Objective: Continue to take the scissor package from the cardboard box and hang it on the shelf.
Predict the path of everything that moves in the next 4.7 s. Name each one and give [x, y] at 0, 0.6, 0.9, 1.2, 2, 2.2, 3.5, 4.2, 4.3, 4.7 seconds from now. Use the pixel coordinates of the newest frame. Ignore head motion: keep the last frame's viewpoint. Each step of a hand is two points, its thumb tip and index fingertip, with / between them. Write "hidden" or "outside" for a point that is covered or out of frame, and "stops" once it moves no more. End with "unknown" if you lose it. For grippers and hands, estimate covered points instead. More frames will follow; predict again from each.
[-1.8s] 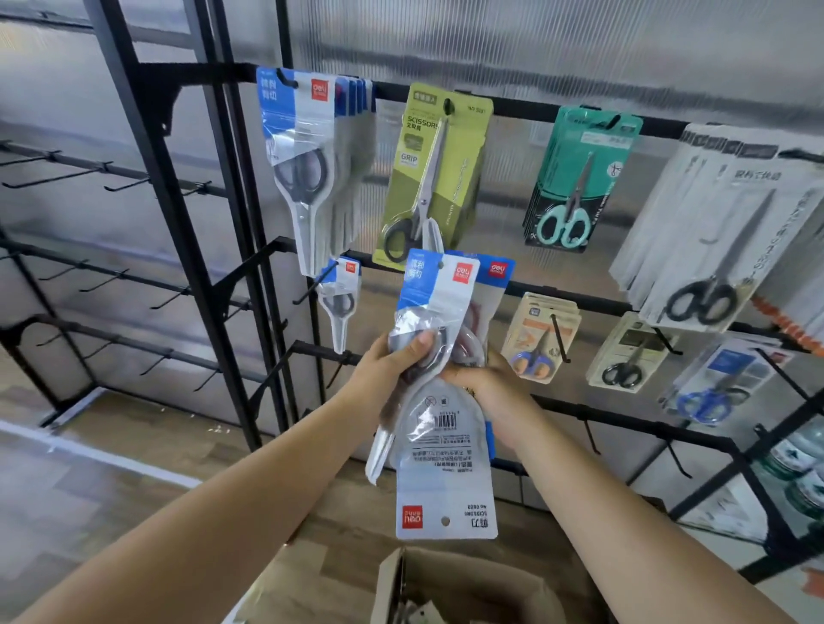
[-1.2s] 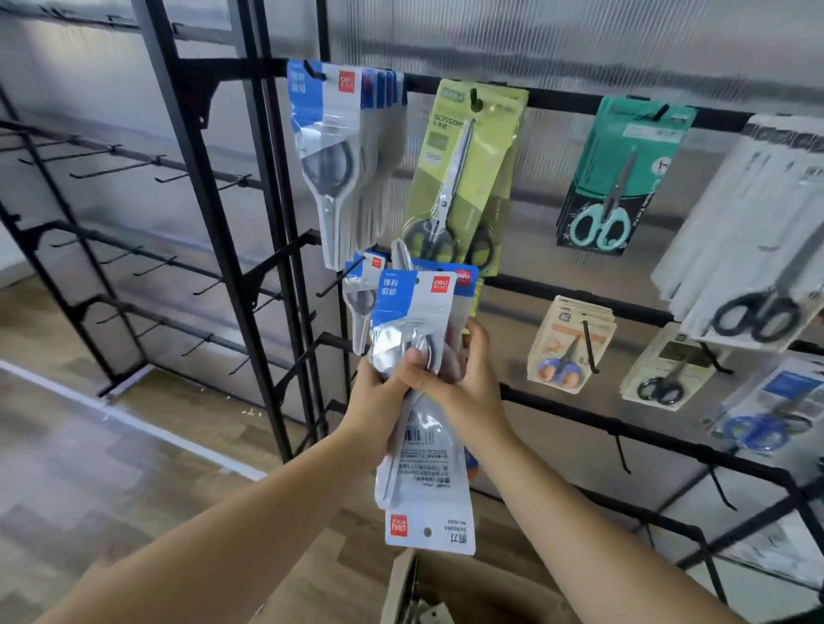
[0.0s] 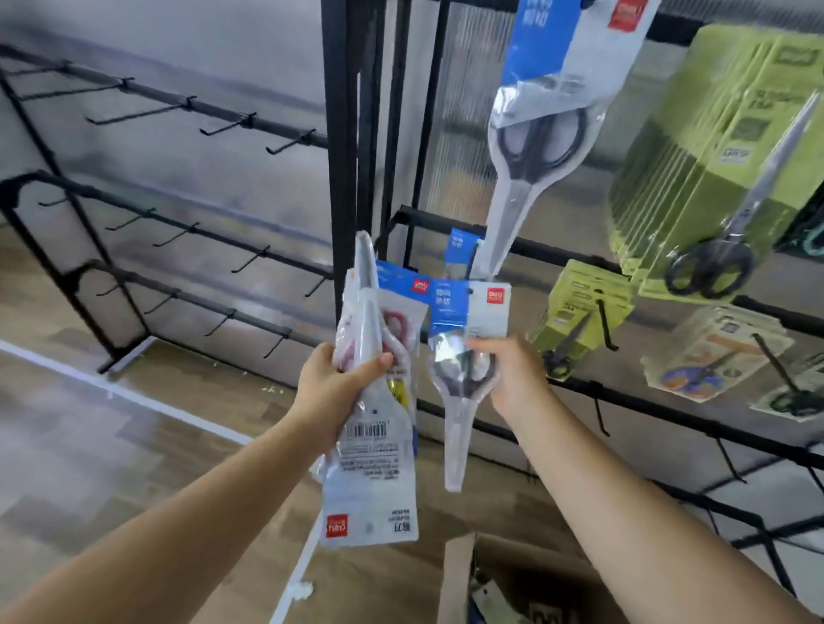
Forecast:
grey scissors in blue-white pack: [463, 364] [453, 352] [448, 342] [445, 340] [453, 257] stops
grey scissors in blue-white pack: [369, 431] [369, 396] [366, 388] [364, 382] [417, 371] [455, 369] [484, 351] [420, 363] [413, 364] [445, 352]
red scissors in blue-top pack: hidden hidden hidden hidden hidden hidden [388, 379] [364, 398] [361, 400] [371, 369]
red scissors in blue-top pack: [402, 315] [411, 293] [409, 290] [408, 296] [419, 274] [423, 267] [422, 300] [421, 275] [417, 275] [405, 307]
left hand: [392, 358]/[364, 355] [395, 335]/[372, 331] [395, 332]/[370, 327] [393, 333]/[370, 326] [424, 310]/[407, 318] [445, 313]/[429, 312] [401, 384]/[400, 343] [403, 355]/[395, 339] [399, 354]/[389, 336] [391, 352]/[382, 333]
right hand: [459, 344]/[459, 331] [476, 315]/[471, 329] [471, 310]/[467, 322] [468, 308]/[464, 327] [427, 419]/[437, 406] [477, 408]/[478, 403] [510, 331]/[520, 324] [456, 332]/[435, 322] [449, 351]/[430, 320] [468, 325]/[469, 295]

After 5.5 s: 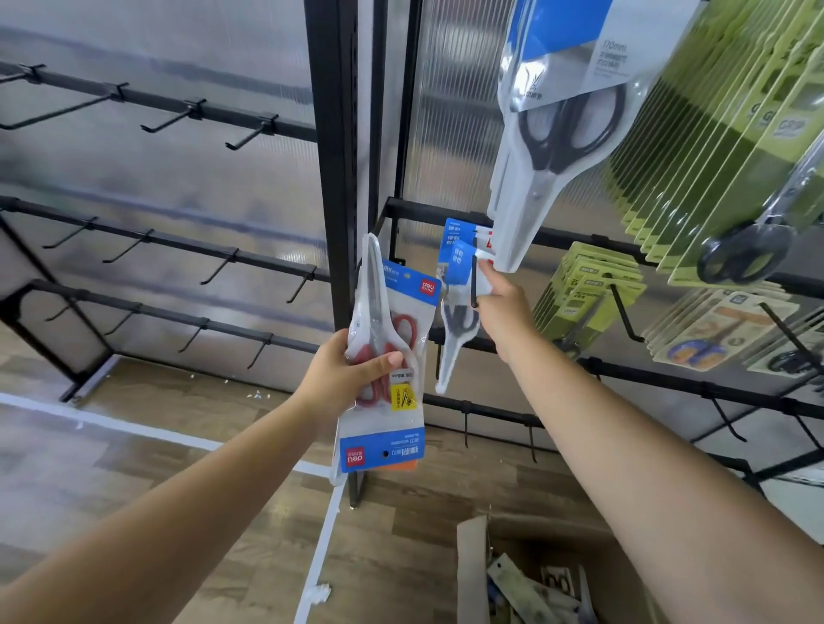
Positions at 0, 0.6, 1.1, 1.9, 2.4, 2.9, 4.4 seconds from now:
grey scissors in blue-white pack: [461, 293] [486, 281] stops
red scissors in blue-top pack: [382, 380] [419, 361] [451, 356] [488, 353] [559, 370] [529, 366] [467, 293]
red scissors in blue-top pack: [409, 309] [412, 281] [415, 280] [418, 299] [400, 338] [390, 332] [403, 326]
black scissors in white-orange pack: hidden hidden [452, 427] [469, 404] [417, 414] [389, 406] [400, 404]
left hand: [397, 357]/[382, 340] [416, 325]/[401, 317] [432, 326]/[420, 318] [437, 327]/[424, 318] [406, 349]/[396, 337] [399, 341]/[386, 328] [406, 340]/[393, 325]
right hand: [483, 296]/[481, 258] [442, 416]/[455, 406] [494, 370]/[501, 374] [531, 397]/[521, 378] [610, 365]/[595, 349] [562, 328]/[566, 318] [470, 304]/[447, 334]

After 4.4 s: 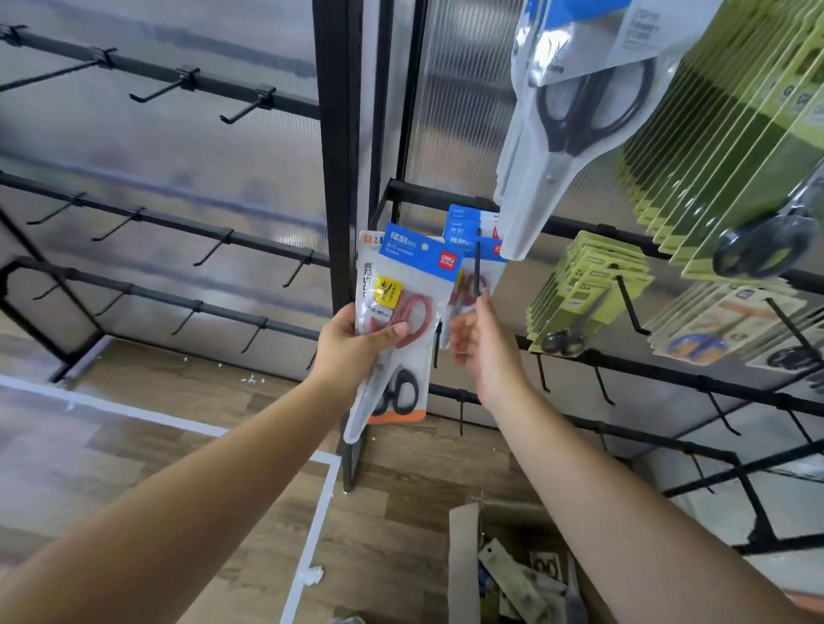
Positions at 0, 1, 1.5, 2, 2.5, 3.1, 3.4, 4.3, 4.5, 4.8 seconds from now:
red scissors in blue-top pack: [471, 280] [470, 248] [470, 248] hidden hidden hidden hidden hidden hidden hidden
red scissors in blue-top pack: [404, 313] [444, 345] [464, 307] [466, 293] stops
black scissors in white-orange pack: [399, 392] [381, 347] [385, 342] [397, 326] [594, 209] outside outside outside outside outside
left hand: [407, 328]/[394, 312] [394, 331]/[395, 326] [379, 322]/[379, 319] [386, 303]/[391, 303] [631, 174]/[621, 138] outside outside outside outside outside
right hand: [473, 292]/[449, 322] [478, 312]/[478, 306] [489, 274]/[485, 295] [452, 318]/[449, 318] [662, 233]/outside outside outside outside outside outside

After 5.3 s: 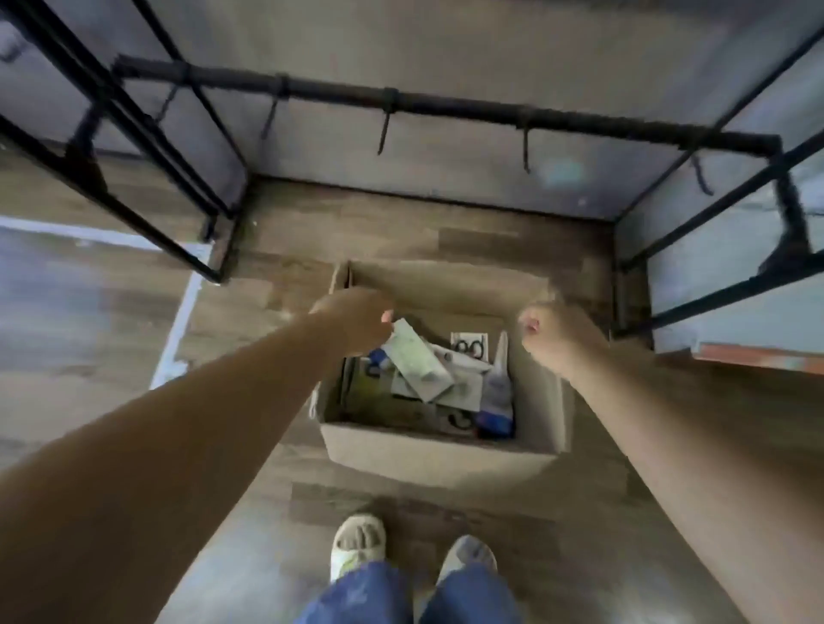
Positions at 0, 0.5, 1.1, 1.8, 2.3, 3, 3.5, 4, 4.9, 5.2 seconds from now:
scissors in lime-green pack: [417, 359] [415, 364] [424, 384] [463, 336] [469, 329] hidden hidden hidden hidden hidden
scissors in lime-green pack: [457, 389] [457, 389] [448, 428] [443, 366] [440, 354] outside hidden hidden hidden hidden
black scissors in white-orange pack: hidden hidden hidden hidden [488, 381] [776, 339] hidden hidden hidden hidden
black scissors in white-orange pack: hidden hidden hidden [415, 309] [423, 294] hidden hidden hidden hidden hidden
left hand: [383, 318]/[383, 314] [374, 354]/[371, 349] [376, 362]/[376, 358] [409, 352]/[405, 343] [386, 372]/[386, 348] unknown
right hand: [532, 334]/[525, 345] [416, 354]/[440, 339] [430, 403]/[423, 387] [464, 357]/[458, 338] [465, 346]/[460, 326] unknown

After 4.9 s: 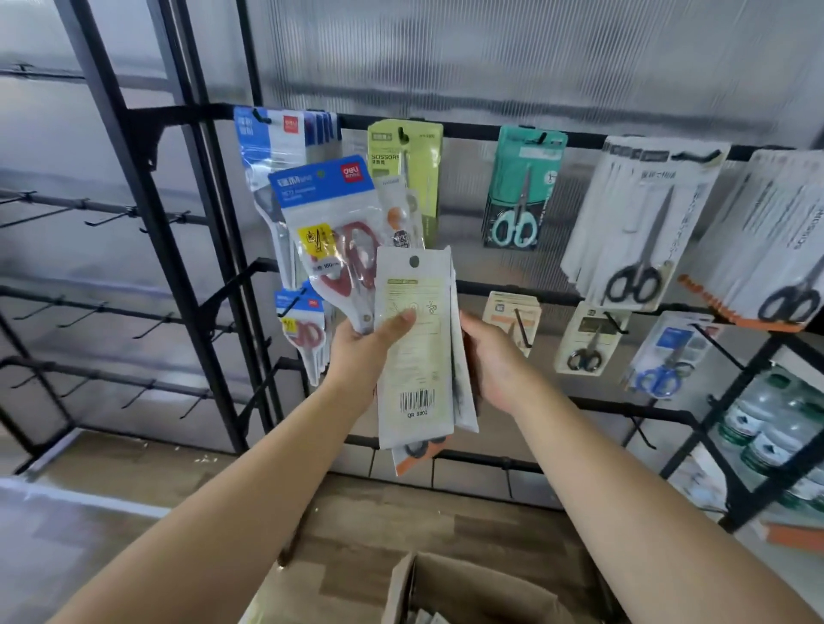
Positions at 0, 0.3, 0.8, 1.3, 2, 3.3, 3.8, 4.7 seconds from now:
scissors in lime-green pack: [463, 354] [446, 365] [415, 382] [372, 361] [373, 306] [373, 306] [373, 306] hidden
scissors in lime-green pack: [415, 347] [387, 376] [340, 403] [349, 386] [350, 377] [350, 393] [380, 390] [395, 339]
red scissors in blue-top pack: [337, 251] [325, 285] [263, 328] [292, 303] [290, 296] [290, 326] [287, 332] [275, 328]
black scissors in white-orange pack: [420, 453] [415, 472] [365, 484] [338, 451] [352, 447] [346, 468] [338, 441] [356, 401]
black scissors in white-orange pack: [397, 221] [374, 257] [307, 299] [331, 282] [333, 280] [328, 305] [326, 319] [315, 308]
black scissors in white-gold pack: [415, 221] [385, 254] [361, 272] [344, 284] [345, 277] [340, 305] hidden hidden
left hand: [411, 314]/[403, 308] [391, 339]/[388, 332] [335, 370]/[327, 367] [339, 348]/[338, 347] [345, 342]/[343, 338] [324, 359]/[330, 372] [319, 359]/[322, 372] [319, 344]/[326, 355]
right hand: [440, 306]/[416, 315] [424, 347]/[457, 306] [399, 369]/[433, 329] [390, 370]/[429, 340] [399, 347]/[399, 327] [342, 382]/[339, 367] [366, 388]/[396, 339] [355, 391]/[367, 394]

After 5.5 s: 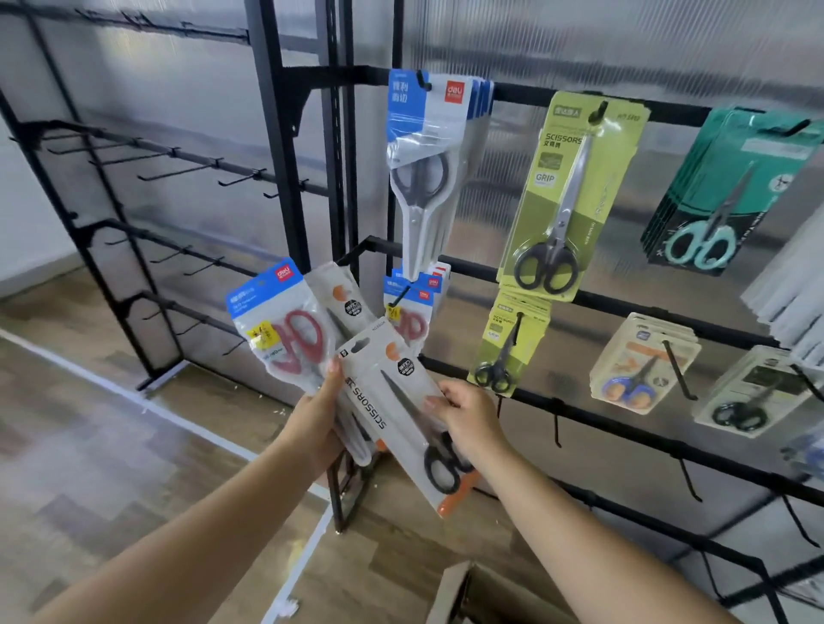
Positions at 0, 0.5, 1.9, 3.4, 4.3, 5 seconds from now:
red scissors in blue-top pack: [290, 337] [321, 246] outside outside outside outside
black scissors in white-orange pack: [406, 414] [476, 319] outside outside stops
black scissors in white-orange pack: [345, 304] [396, 236] outside outside outside outside
left hand: [340, 359]/[370, 370] [382, 270]/[420, 273] outside outside outside outside
right hand: [424, 400]/[420, 400] [499, 313]/[498, 307] outside outside outside outside

